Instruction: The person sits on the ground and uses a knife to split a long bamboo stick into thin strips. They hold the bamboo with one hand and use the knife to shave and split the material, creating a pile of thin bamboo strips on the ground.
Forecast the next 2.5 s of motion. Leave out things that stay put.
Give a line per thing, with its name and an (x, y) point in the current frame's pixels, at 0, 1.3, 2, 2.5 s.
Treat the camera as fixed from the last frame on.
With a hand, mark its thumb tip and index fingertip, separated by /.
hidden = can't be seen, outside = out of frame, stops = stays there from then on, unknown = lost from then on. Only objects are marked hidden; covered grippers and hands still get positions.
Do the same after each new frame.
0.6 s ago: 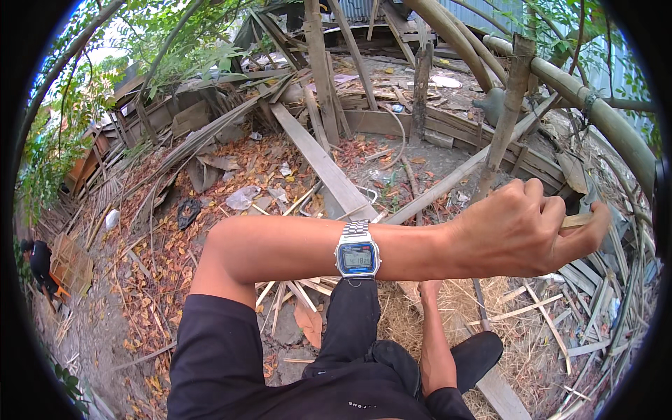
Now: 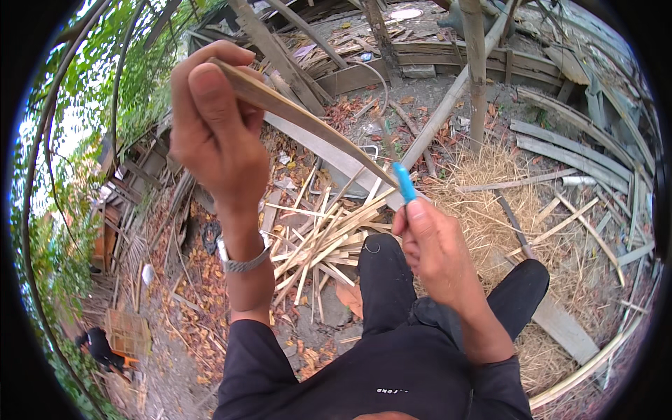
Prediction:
long thin bamboo strip: (304, 121) (386, 130) (361, 138) (331, 150)
blue-handled knife: (404, 183) (411, 174) (401, 188) (419, 219)
left hand: (205, 79)/(244, 56) (291, 56)/(299, 47) (226, 78)/(251, 59) (151, 111)/(185, 85)
right hand: (417, 200)/(405, 230) (420, 208)/(418, 237) (411, 205)/(406, 231) (419, 223)/(417, 240)

